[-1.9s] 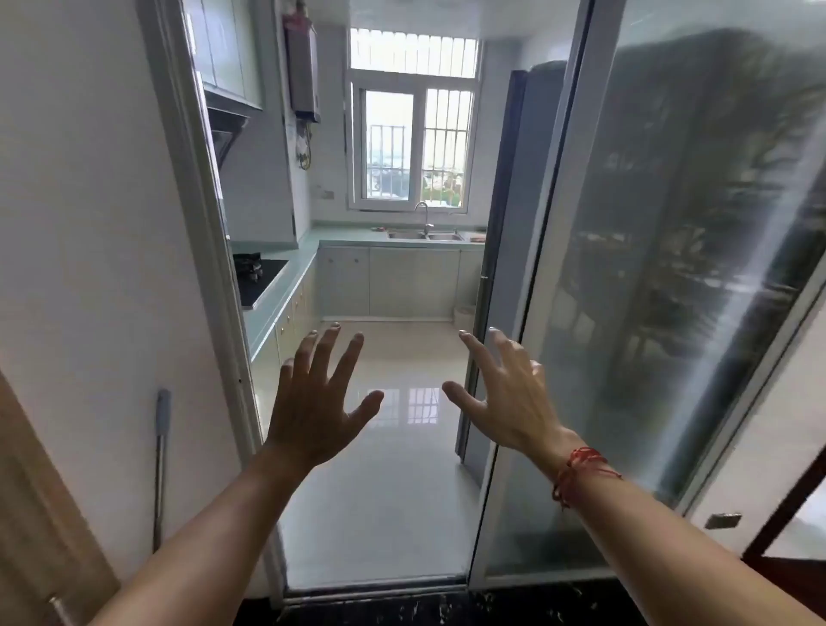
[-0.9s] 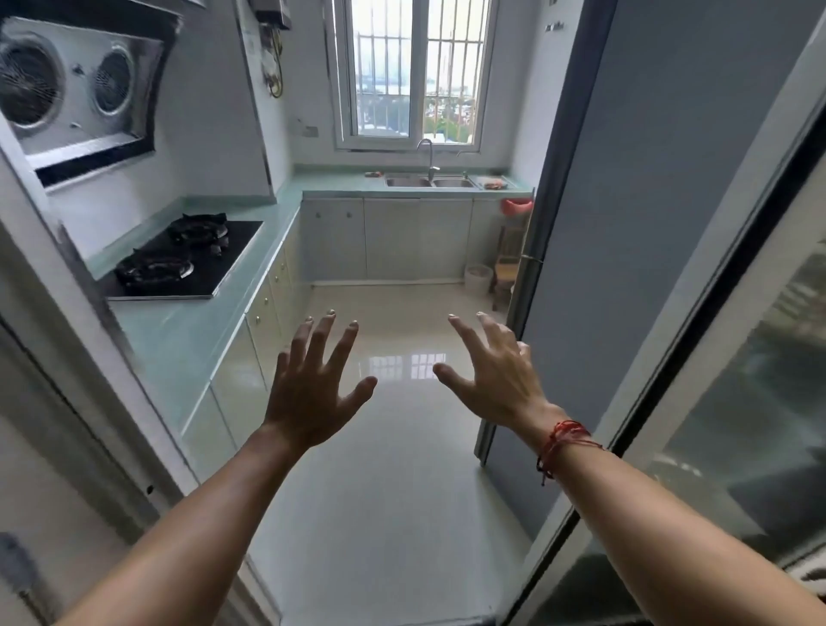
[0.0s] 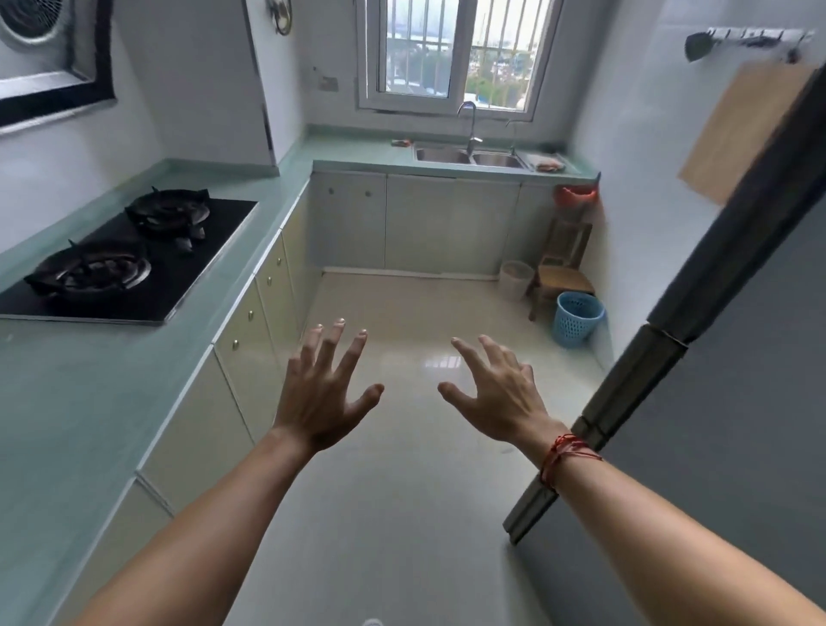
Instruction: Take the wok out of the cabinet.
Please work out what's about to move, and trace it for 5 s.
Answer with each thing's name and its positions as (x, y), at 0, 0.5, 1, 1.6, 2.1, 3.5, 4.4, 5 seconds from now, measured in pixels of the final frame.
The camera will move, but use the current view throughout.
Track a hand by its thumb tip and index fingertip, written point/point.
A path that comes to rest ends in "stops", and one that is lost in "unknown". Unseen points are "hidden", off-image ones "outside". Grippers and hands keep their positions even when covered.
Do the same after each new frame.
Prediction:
pale green cabinet door: (204, 432) (204, 432) (204, 432) (204, 432) (204, 432) (216, 411) (257, 416) (289, 388)
left hand: (378, 386)/(360, 342) (350, 303)/(336, 279) (321, 281)/(294, 272) (233, 332)/(190, 341) (181, 371)/(138, 390) (159, 433)/(126, 433) (173, 420)/(130, 427) (180, 420)/(135, 427)
right hand: (443, 382)/(458, 336) (392, 294)/(401, 265) (350, 267)/(346, 244) (255, 316)/(233, 296) (219, 345)/(194, 331) (167, 435)/(157, 430) (270, 398)/(267, 397) (314, 342)/(301, 347)

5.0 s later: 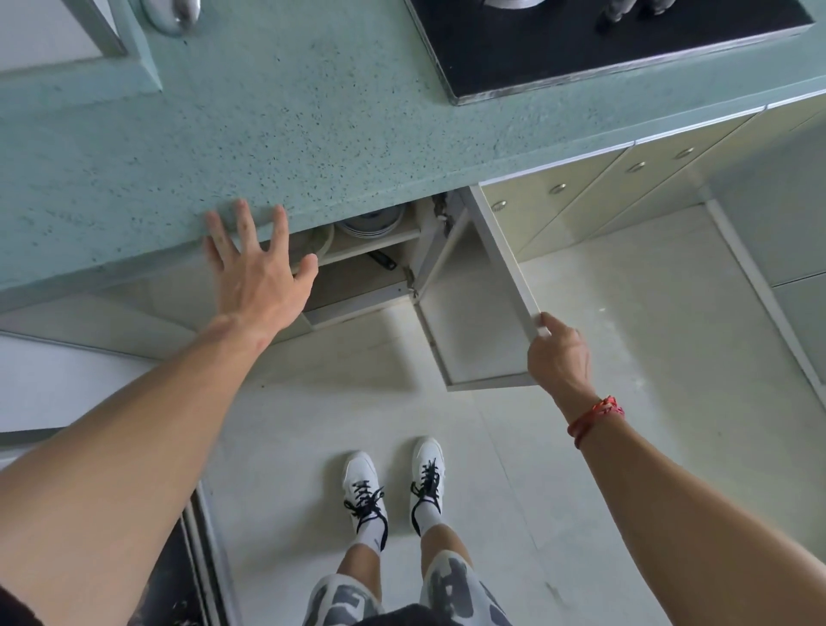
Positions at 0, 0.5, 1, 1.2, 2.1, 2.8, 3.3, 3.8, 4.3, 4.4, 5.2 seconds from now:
black wok with long handle: (382, 259) (382, 259) (382, 259) (382, 259) (382, 259) (352, 291) (356, 295) (359, 296) (376, 306) (383, 311) (419, 326)
pale green cabinet door: (481, 303) (482, 296) (527, 278) stops
left hand: (310, 253)/(275, 207) (300, 287)/(268, 233) (336, 324)/(312, 290) (350, 328)/(330, 305) (347, 281)/(333, 274) (354, 276)/(346, 278) (375, 286)/(376, 289) (375, 293)/(376, 294) (391, 312)/(390, 310) (394, 319)/(393, 318) (421, 366)/(421, 366)
right hand: (546, 346)/(527, 323) (521, 350)/(554, 310) (437, 314)/(443, 265) (414, 317)/(418, 276) (368, 276)/(375, 249) (373, 300)/(374, 290) (365, 300)/(371, 300) (374, 300)/(371, 305) (387, 316)/(385, 320) (392, 324)/(389, 327) (422, 371)/(421, 380)

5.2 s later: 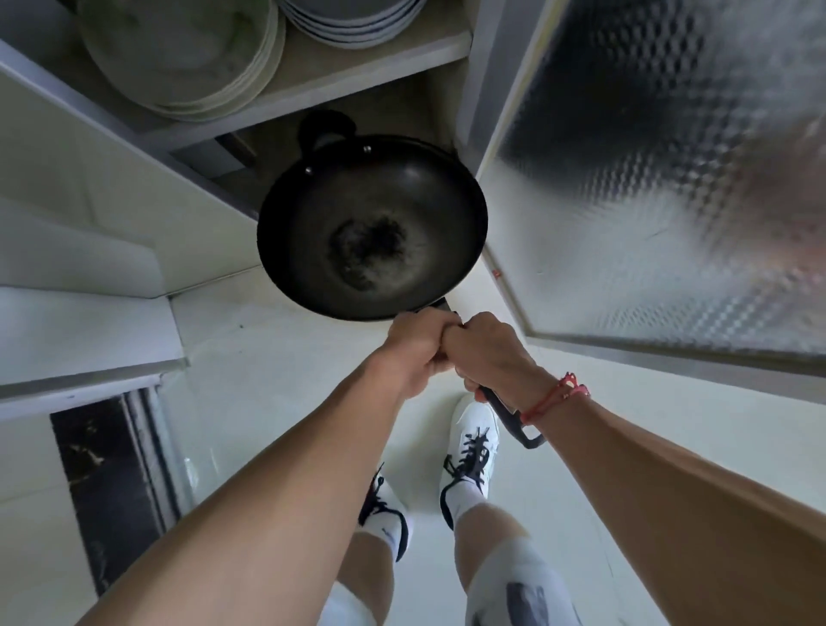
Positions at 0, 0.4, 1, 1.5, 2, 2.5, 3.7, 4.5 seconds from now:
left hand: (455, 328)/(452, 330) (482, 422)/(469, 462) outside/(82, 324) unknown
right hand: (454, 343)/(451, 357) (489, 449)/(528, 489) unknown

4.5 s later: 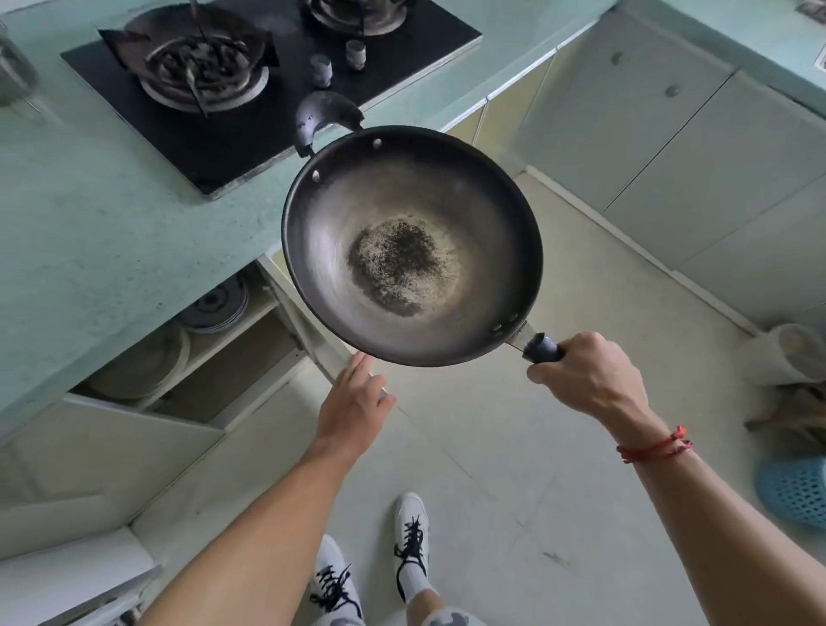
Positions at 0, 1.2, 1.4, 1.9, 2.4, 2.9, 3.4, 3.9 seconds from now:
black wok with long handle: (413, 245) (250, 270) (234, 270) (237, 265) (191, 251) (143, 249) (103, 235) (105, 259)
pale green cabinet door: (323, 338) (221, 406) (209, 409) (194, 401) (182, 395) (174, 395) (175, 391) (167, 408)
left hand: (384, 400)/(374, 404) (199, 463)/(200, 462) (170, 457)/(176, 460) (128, 435)/(128, 444) (100, 422)/(90, 435) (96, 416)/(102, 438) (92, 397)/(97, 411) (32, 412)/(41, 425)
right hand: (537, 373)/(560, 376) (397, 385)/(417, 386) (382, 385)/(403, 387) (365, 375)/(381, 379) (327, 365)/(340, 367) (288, 368)/(304, 374) (263, 363)/(282, 369) (282, 381)/(305, 382)

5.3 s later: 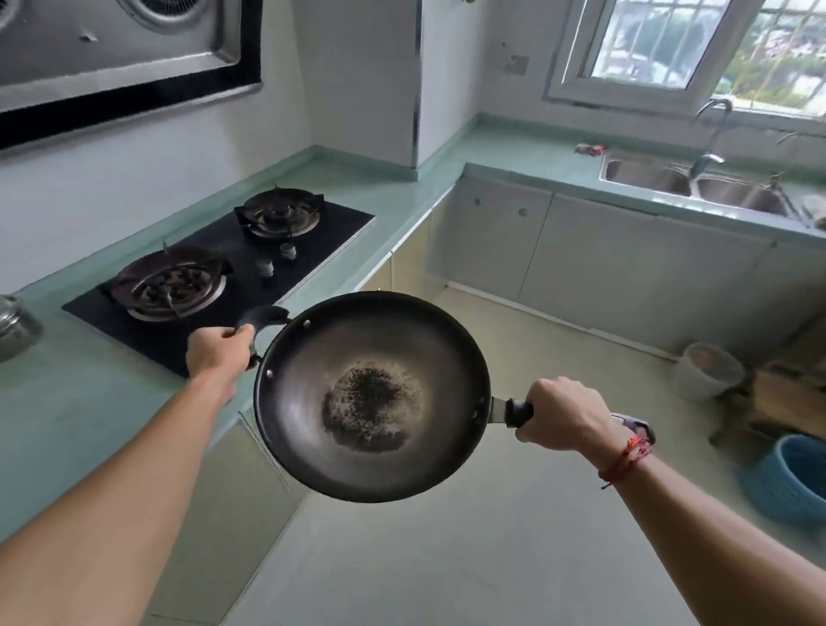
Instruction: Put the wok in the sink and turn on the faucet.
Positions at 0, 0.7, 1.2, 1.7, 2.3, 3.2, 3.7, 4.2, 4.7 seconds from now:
black wok with long handle: (372, 395) (616, 332) (689, 304) (686, 249) (702, 210) (687, 164) (682, 151) (675, 154) (656, 159)
left hand: (251, 328)/(252, 350) (500, 275)/(509, 281) (566, 254)/(576, 259) (588, 214)/(593, 224) (623, 185)/(626, 193) (622, 151)/(622, 159) (622, 140)/(620, 149) (624, 138)/(623, 145) (608, 143)/(604, 148)
right hand: (527, 426)/(538, 417) (772, 367)/(784, 379) outside (814, 292)/(811, 294) (799, 245)/(795, 243) (759, 183)/(761, 186) (747, 168)/(748, 172) (731, 167)/(730, 169) (711, 171)/(705, 172)

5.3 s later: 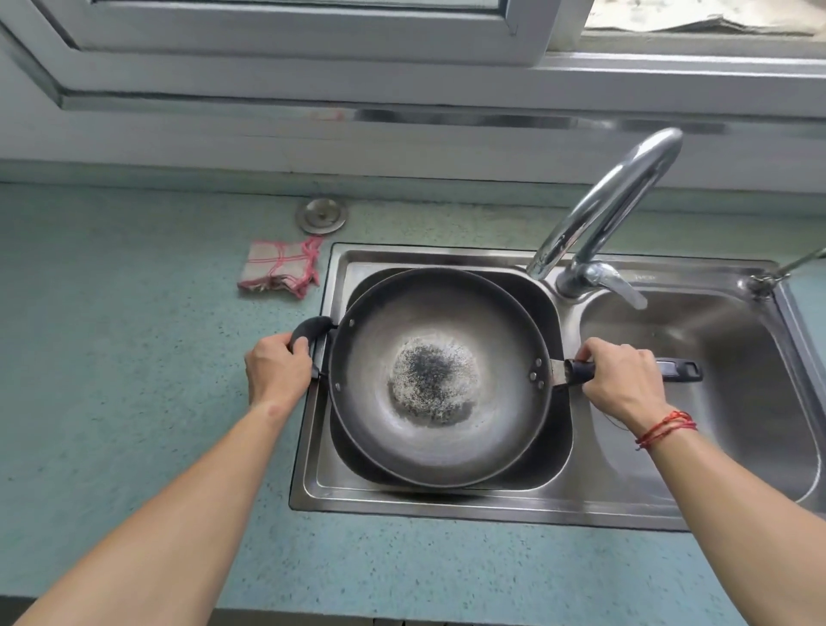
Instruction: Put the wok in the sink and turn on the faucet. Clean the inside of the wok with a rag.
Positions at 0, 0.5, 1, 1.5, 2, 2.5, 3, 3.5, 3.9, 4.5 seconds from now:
rag with pink stripes: (280, 267) (280, 267) (289, 264) (289, 265) (281, 260) (355, 289) (380, 329) (384, 337) (392, 341) (430, 393)
left hand: (299, 338)/(309, 362) (302, 330)/(306, 351) (273, 247)/(247, 254) (278, 257)/(256, 261) (266, 244)/(246, 246) (343, 270)/(326, 272) (372, 312)/(357, 310) (375, 317)/(362, 312) (384, 320)/(370, 317) (428, 357)/(419, 366)
right hand: (592, 379)/(583, 362) (592, 385)/(580, 365) (566, 373)/(563, 353) (561, 371)/(560, 352) (566, 365)/(566, 346) (614, 319)/(618, 326) (629, 308)/(618, 303) (627, 305)/(613, 299) (606, 306)/(595, 316) (428, 392)/(423, 377)

